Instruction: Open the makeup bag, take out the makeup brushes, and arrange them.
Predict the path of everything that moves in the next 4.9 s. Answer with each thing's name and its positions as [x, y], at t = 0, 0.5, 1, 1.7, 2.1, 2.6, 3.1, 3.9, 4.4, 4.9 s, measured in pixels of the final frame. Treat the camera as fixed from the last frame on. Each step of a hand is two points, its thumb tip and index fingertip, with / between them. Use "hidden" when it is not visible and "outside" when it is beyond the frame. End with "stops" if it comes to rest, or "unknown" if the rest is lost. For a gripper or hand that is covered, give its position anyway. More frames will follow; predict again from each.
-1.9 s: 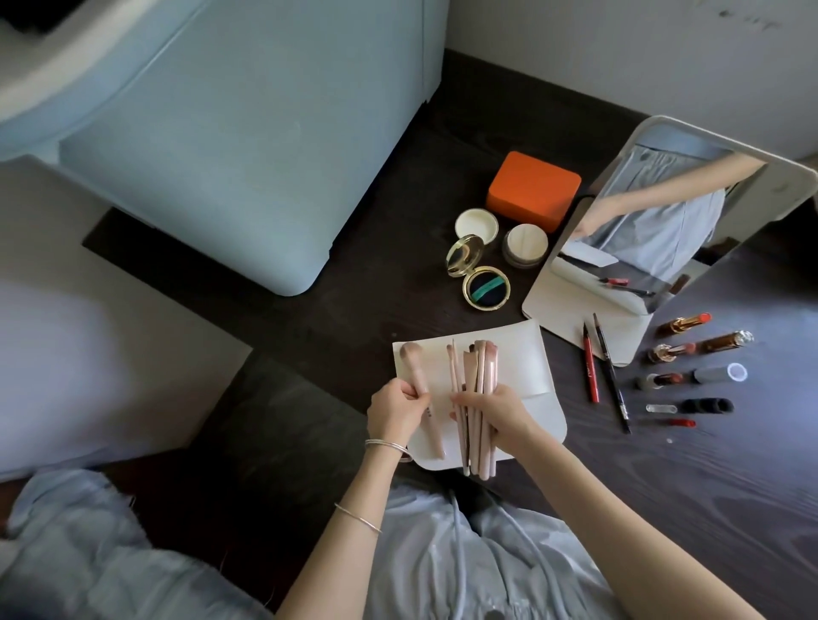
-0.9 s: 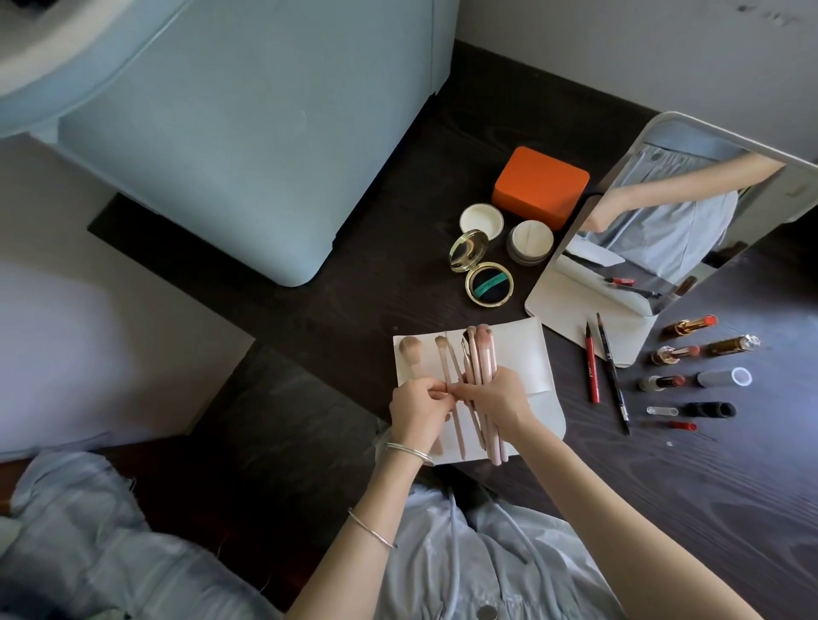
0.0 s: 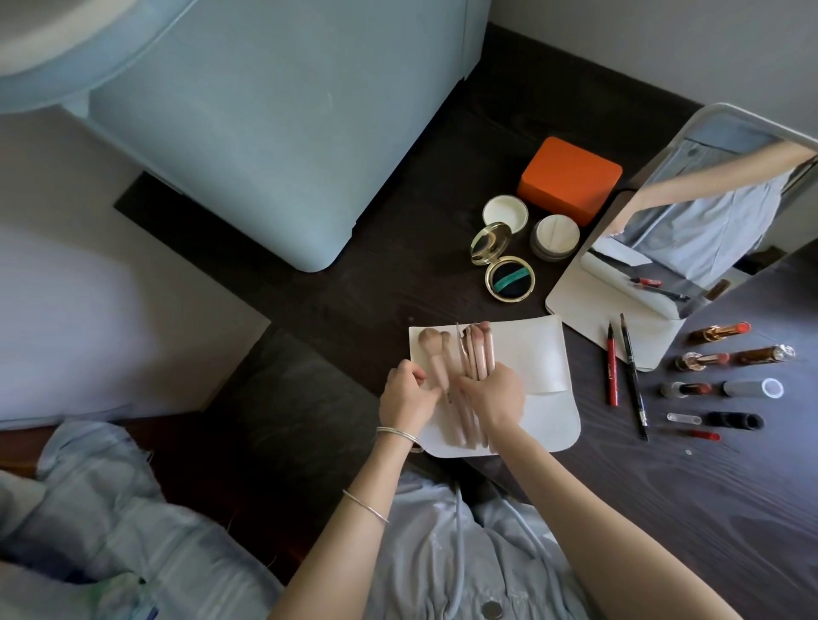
bunch of pink makeup brushes: [481, 384] [488, 384] [494, 388] [505, 393] [508, 394] [494, 386] [502, 387] [526, 381] [518, 385] [507, 385]
wide angled pink brush: hidden hidden hidden hidden hidden hidden [492, 378] [489, 378] [486, 386] [478, 387]
left hand: [441, 385]/[424, 379] [441, 377]/[421, 380] [443, 373]/[422, 376] [461, 385]/[468, 368] [456, 381]/[459, 370] [449, 380]/[453, 369] [451, 382]/[459, 371] [489, 364]/[483, 364] [477, 381]/[475, 381] [450, 392]/[463, 387]
right hand: [461, 381]/[469, 385] [464, 370]/[472, 376] [464, 376]/[476, 385] [473, 378]/[490, 392] [476, 379]/[485, 389] [470, 378]/[479, 378] [474, 371]/[484, 379] [505, 354]/[501, 365] [479, 374]/[496, 378] [473, 372]/[492, 373]

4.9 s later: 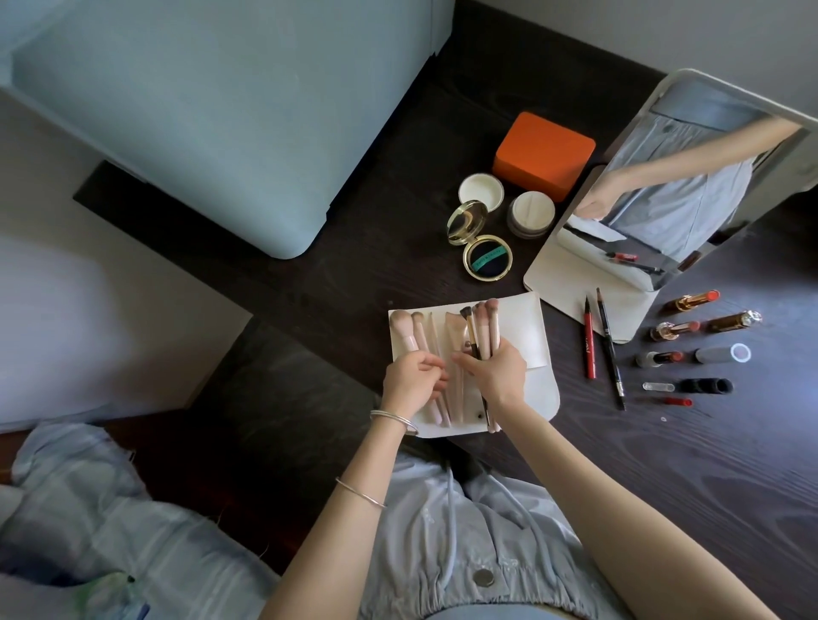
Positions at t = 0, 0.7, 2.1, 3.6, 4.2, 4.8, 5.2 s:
bunch of pink makeup brushes: [487, 363] [492, 360] [500, 368] [509, 368] [531, 368] [506, 361] [506, 362]
slim pink detail brush: hidden hidden hidden [491, 364] [484, 369] [475, 367] [471, 365]
left hand: [432, 373]/[444, 367] [473, 367]/[475, 364] [451, 351]/[460, 346] [490, 376]/[485, 359] [488, 367]/[484, 364] [458, 363]/[471, 353] [455, 364]/[468, 356]
right hand: [454, 352]/[472, 352] [469, 337]/[471, 349] [466, 357]/[477, 363] [483, 354]/[481, 357] [498, 349]/[509, 356] [472, 343]/[489, 354] [470, 346]/[485, 360]

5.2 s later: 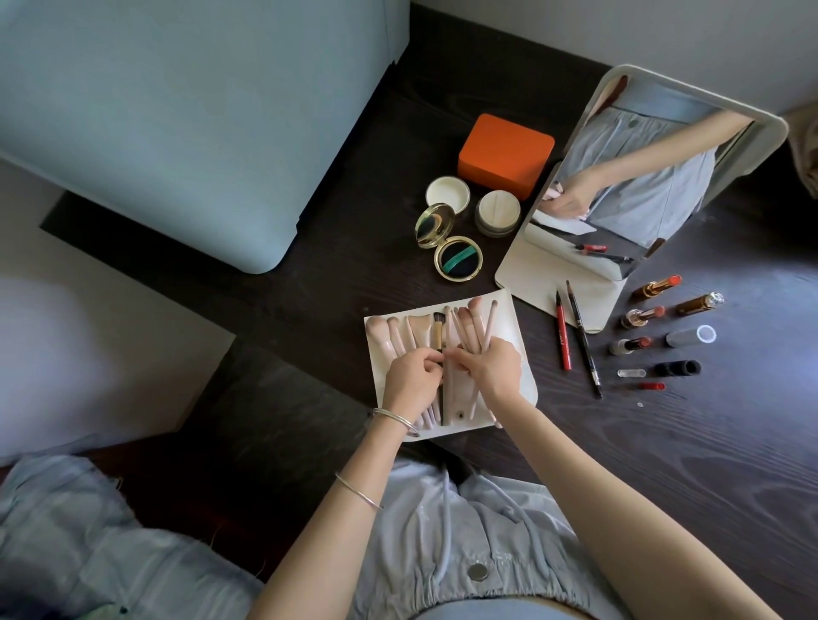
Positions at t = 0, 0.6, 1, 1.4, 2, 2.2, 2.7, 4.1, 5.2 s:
bunch of pink makeup brushes: [482, 359] [483, 364] [493, 363] [505, 362] [494, 366] [493, 365] [497, 359] [513, 368] [498, 351]
slim pink pointed brush: hidden hidden [471, 355] [464, 352] [456, 362] stops
pink eyeshadow brush: hidden hidden hidden hidden hidden hidden [485, 353] [472, 353] [465, 361]
left hand: [432, 365]/[445, 357] [453, 354]/[460, 355] [474, 367]/[472, 359] [468, 356]/[468, 353] [442, 369]/[456, 362] [445, 369]/[458, 362] [475, 360]/[478, 358] [455, 362]/[461, 357] [483, 367]/[484, 370]
right hand: [446, 347]/[462, 360] [464, 344]/[462, 349] [465, 345]/[468, 350] [461, 342]/[468, 351] [457, 352]/[471, 370] [455, 350]/[467, 367] [481, 335]/[474, 335] [472, 349]/[482, 360] [483, 329]/[471, 324]

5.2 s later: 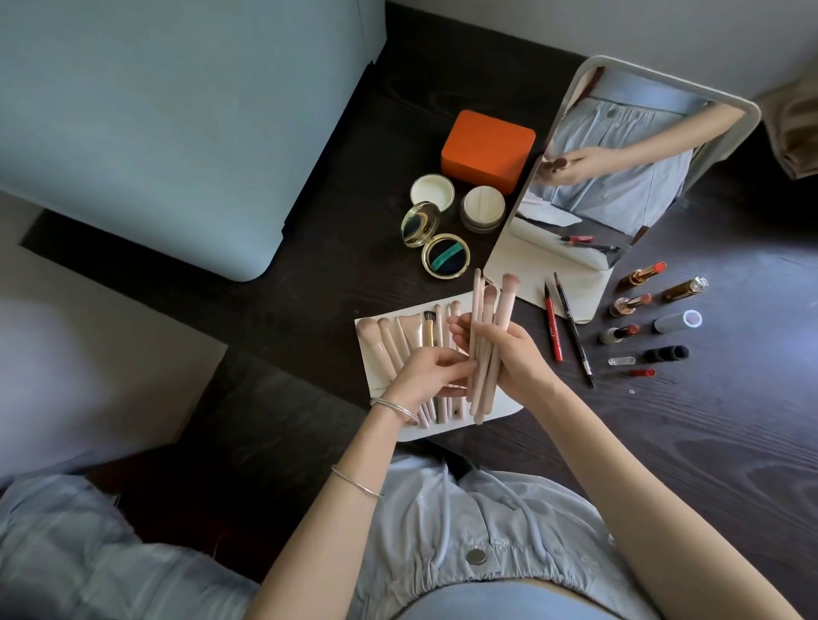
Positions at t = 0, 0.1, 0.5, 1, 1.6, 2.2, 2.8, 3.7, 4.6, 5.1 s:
bunch of pink makeup brushes: [488, 346] [490, 350] [523, 346] [509, 361] [503, 366] [489, 350] [519, 346] [510, 352] [505, 347] [499, 343]
thin pink liner brush: [474, 335] [475, 339] [466, 347] [478, 352] [466, 356] stops
left hand: [474, 363]/[476, 366] [474, 368]/[479, 372] [471, 372]/[473, 378] [460, 367]/[463, 366] [451, 367]/[461, 357] [480, 356]/[482, 354] [480, 351]/[477, 352] [457, 363]/[468, 355] [455, 361]/[470, 358] [482, 362]/[484, 364]
right hand: [472, 325]/[460, 321] [474, 328]/[461, 326] [507, 315]/[505, 318] [469, 343]/[481, 354] [464, 353]/[474, 361] [472, 319]/[456, 320] [498, 317]/[485, 327] [468, 342]/[483, 339] [489, 327]/[486, 336] [475, 318]/[468, 327]

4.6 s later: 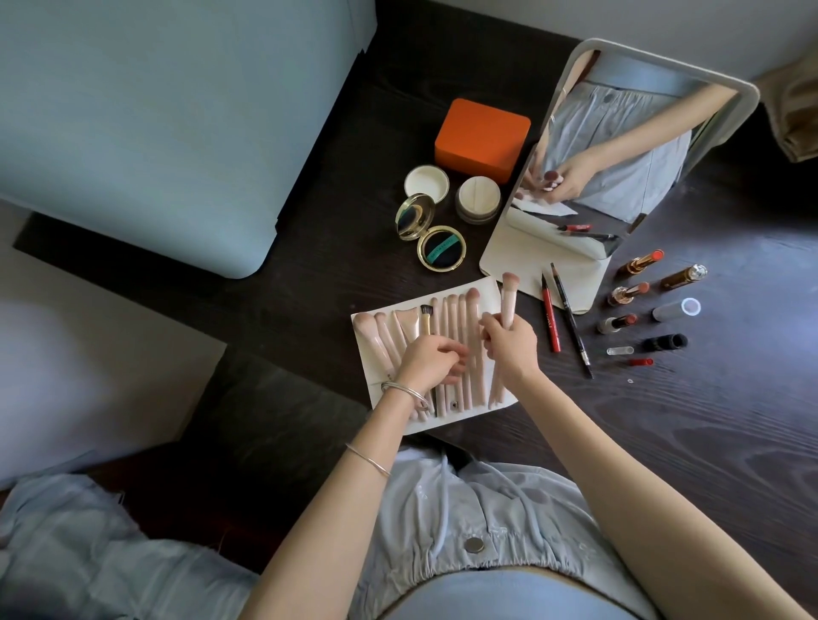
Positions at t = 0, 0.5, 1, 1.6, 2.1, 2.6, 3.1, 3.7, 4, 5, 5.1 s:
bunch of pink makeup brushes: [502, 339] [496, 335] [525, 347] [522, 355] [517, 352] [513, 340] [523, 346] [523, 348] [517, 350] [498, 345] [497, 345]
thin pink dark-tipped brush: hidden [474, 330] [495, 338] [490, 346] [483, 346] stops
thin pink brow brush: hidden hidden hidden hidden hidden [483, 334] [493, 346] [498, 348] [489, 347] stops
left hand: [452, 354]/[467, 351] [479, 355]/[481, 356] [476, 352]/[482, 354] [462, 361]/[476, 356] [465, 358]/[475, 356] [485, 347]/[489, 352] [473, 362]/[482, 361] [462, 363]/[476, 364] [461, 364]/[474, 365] [469, 360]/[489, 352] [469, 360]/[490, 356]
right hand: [485, 319]/[483, 329] [471, 311]/[464, 320] [483, 325]/[492, 336] [490, 338]/[504, 353] [485, 328]/[493, 344] [484, 318]/[483, 326] [496, 331]/[508, 347] [488, 327]/[502, 341] [498, 338]/[503, 345] [497, 318]/[508, 329] [498, 320]/[508, 331]

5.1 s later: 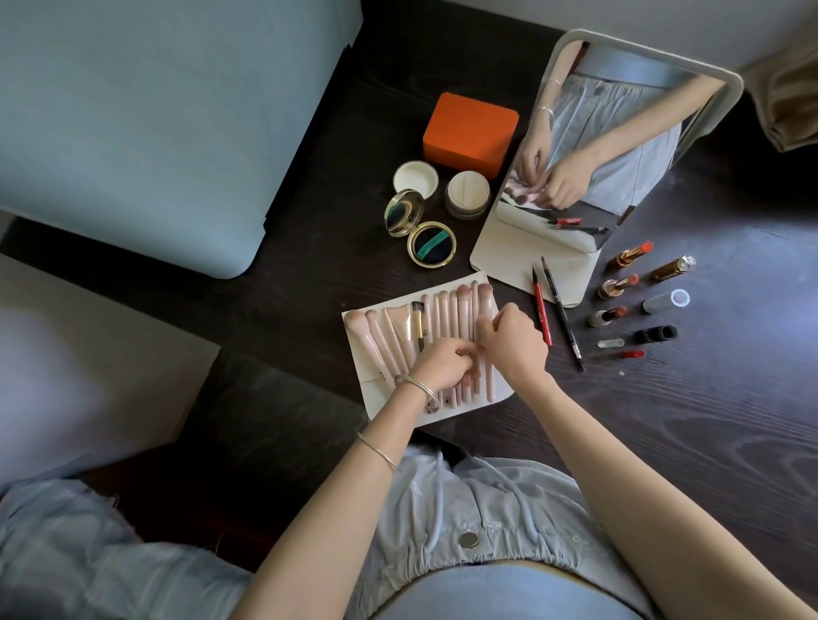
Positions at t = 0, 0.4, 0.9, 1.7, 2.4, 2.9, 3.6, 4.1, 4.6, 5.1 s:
bunch of pink makeup brushes: [488, 340] [486, 340] [485, 342] [485, 342] [476, 359] stops
left hand: [461, 356]/[482, 351] [462, 354]/[477, 345] [460, 353]/[475, 341] [458, 351]/[475, 341] [454, 334]/[464, 321] [383, 351]/[392, 329] [370, 356]/[368, 343] [360, 341]/[365, 341] [372, 305]/[372, 312] [384, 295]/[374, 281]
right hand: [489, 315]/[500, 326] [490, 312]/[497, 324] [485, 324]/[494, 327] [487, 321]/[497, 323] [490, 313]/[505, 313] [492, 346]/[505, 336] [516, 357]/[516, 354] [517, 361]/[506, 354] [512, 379]/[502, 377] [504, 381]/[497, 380]

